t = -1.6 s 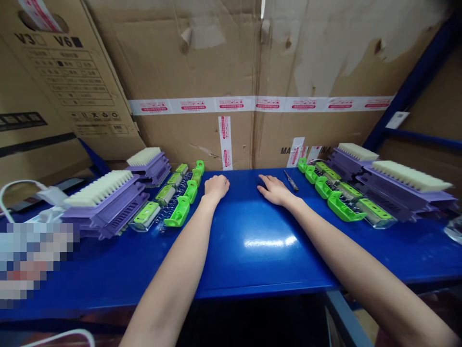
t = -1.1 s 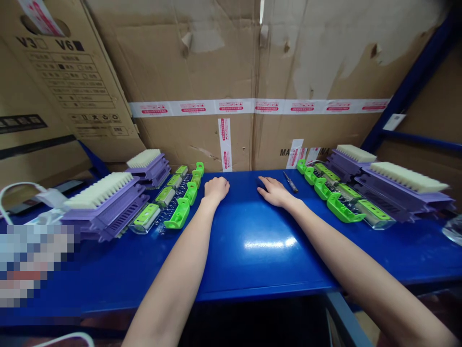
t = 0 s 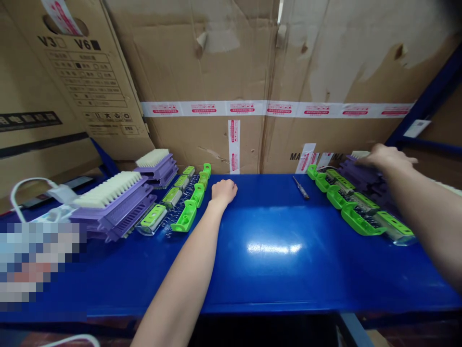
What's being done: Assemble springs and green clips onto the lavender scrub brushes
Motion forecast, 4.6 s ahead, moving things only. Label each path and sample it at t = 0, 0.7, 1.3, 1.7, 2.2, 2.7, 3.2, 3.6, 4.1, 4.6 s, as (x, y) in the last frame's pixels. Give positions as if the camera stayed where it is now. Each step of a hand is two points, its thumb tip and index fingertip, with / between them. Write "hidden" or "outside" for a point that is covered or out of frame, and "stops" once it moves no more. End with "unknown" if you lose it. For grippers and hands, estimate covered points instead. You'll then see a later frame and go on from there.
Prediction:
lavender scrub brush with white bristles: (368, 160) (359, 156) (267, 186) (269, 183) (258, 193) (248, 183) stops
small screwdriver: (301, 188) (301, 188) (301, 188) (301, 188) (301, 188) (301, 188) (301, 188) (294, 186) (290, 186) (299, 188)
left hand: (234, 185)/(231, 188) (234, 184)/(231, 187) (235, 184)/(232, 188) (239, 179)/(235, 186) (277, 186)/(252, 176) (245, 184)/(250, 172) (251, 183)/(250, 172) stops
right hand: (349, 158)/(371, 153) (342, 147)/(363, 146) (266, 193)/(267, 172) (270, 190)/(277, 169) (287, 174)/(284, 171) (295, 179)/(296, 173) (299, 182)/(302, 178) (288, 180)/(289, 174) (295, 174)/(301, 176) (295, 174)/(302, 179)

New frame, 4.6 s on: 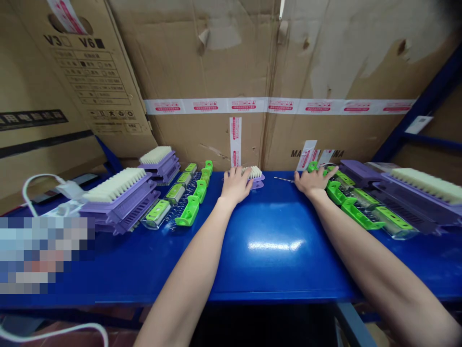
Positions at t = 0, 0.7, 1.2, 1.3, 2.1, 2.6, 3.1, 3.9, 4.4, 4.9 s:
green plastic clip: (313, 168) (294, 172) (293, 174) (292, 174) (284, 178) (268, 187) (273, 186) (265, 181) (266, 181) (269, 176)
left hand: (252, 180)/(250, 169) (252, 180)/(250, 169) (252, 183)/(250, 169) (252, 183)/(249, 168) (253, 185)/(250, 169) (258, 194)/(255, 173) (270, 194)/(257, 171) (254, 185)/(258, 163) (256, 187)/(254, 167) (257, 186)/(258, 164)
right hand: (296, 171)/(303, 176) (296, 173)/(298, 167) (295, 176)/(296, 172) (294, 176)/(295, 174) (288, 163)/(289, 159) (271, 172)/(267, 175) (272, 172)/(270, 173) (262, 176)/(264, 168) (264, 179)/(259, 171) (266, 172)/(265, 160)

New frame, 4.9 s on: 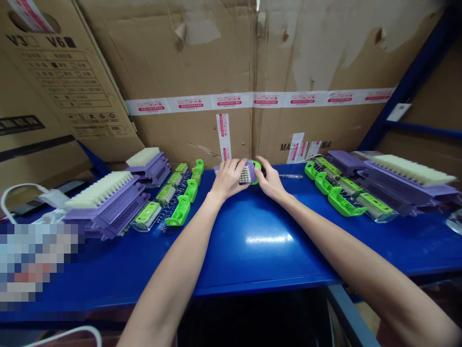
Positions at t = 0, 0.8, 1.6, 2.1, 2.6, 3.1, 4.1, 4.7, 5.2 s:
lavender scrub brush with white bristles: (235, 173) (240, 172) (239, 174) (240, 176) (242, 176) (242, 176) (247, 177) (243, 174) (243, 177)
green plastic clip: (256, 172) (258, 167) (258, 167) (257, 167) hidden hidden (257, 185) hidden hidden
left hand: (247, 182)/(247, 161) (252, 180)/(249, 161) (251, 183)/(250, 163) (250, 181)/(256, 160) (253, 182)/(257, 162) (253, 185)/(258, 164) (254, 172)/(244, 171) (255, 169)/(240, 170) (245, 183)/(247, 167)
right hand: (255, 168)/(253, 156) (261, 164)/(256, 155) (260, 164)/(254, 158) (256, 167)/(253, 158) (259, 165)/(253, 163) (258, 163)/(251, 168) (262, 174)/(258, 160) (267, 168)/(262, 161) (265, 167)/(265, 156)

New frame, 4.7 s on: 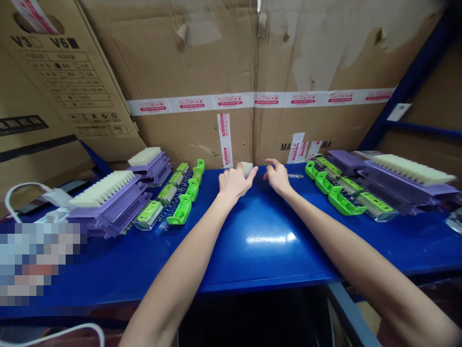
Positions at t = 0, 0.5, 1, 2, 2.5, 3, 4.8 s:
clear box with green lid: (323, 163) (323, 163) (323, 163) (323, 163) hidden hidden (308, 149)
left hand: (256, 168)/(241, 169) (246, 183)/(248, 166) (249, 183)/(244, 164) stops
right hand: (268, 167)/(263, 160) (266, 166)/(265, 155) (261, 168)/(258, 162) (262, 167)/(260, 159) (301, 148)/(303, 144) unknown

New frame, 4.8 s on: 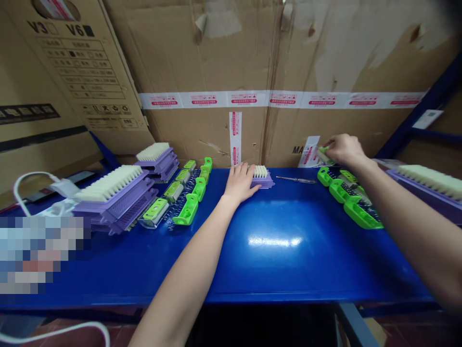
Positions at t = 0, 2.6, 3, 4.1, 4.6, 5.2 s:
clear box with green lid: (324, 154) (285, 186) stops
metal coil spring: hidden (325, 164) (324, 165) (326, 161) (331, 156) (322, 155)
right hand: (325, 152)/(323, 149) (327, 172)/(328, 168) (325, 172)/(325, 169) (334, 162)/(329, 157) (344, 149)/(342, 146) (333, 138)/(328, 132)

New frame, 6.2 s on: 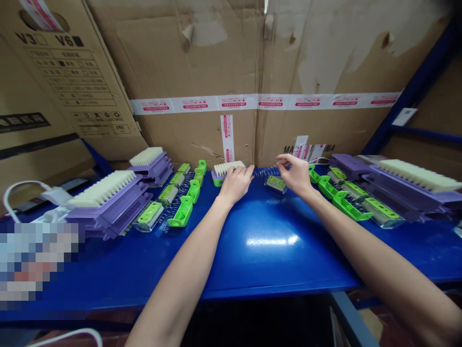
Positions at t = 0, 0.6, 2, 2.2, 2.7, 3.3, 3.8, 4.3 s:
left hand: (251, 176)/(252, 168) (254, 175)/(250, 173) (255, 178)/(249, 175) (255, 178)/(248, 175) (251, 177)/(247, 174) (250, 179)/(245, 170) (252, 179)/(247, 174) (257, 181)/(249, 179)

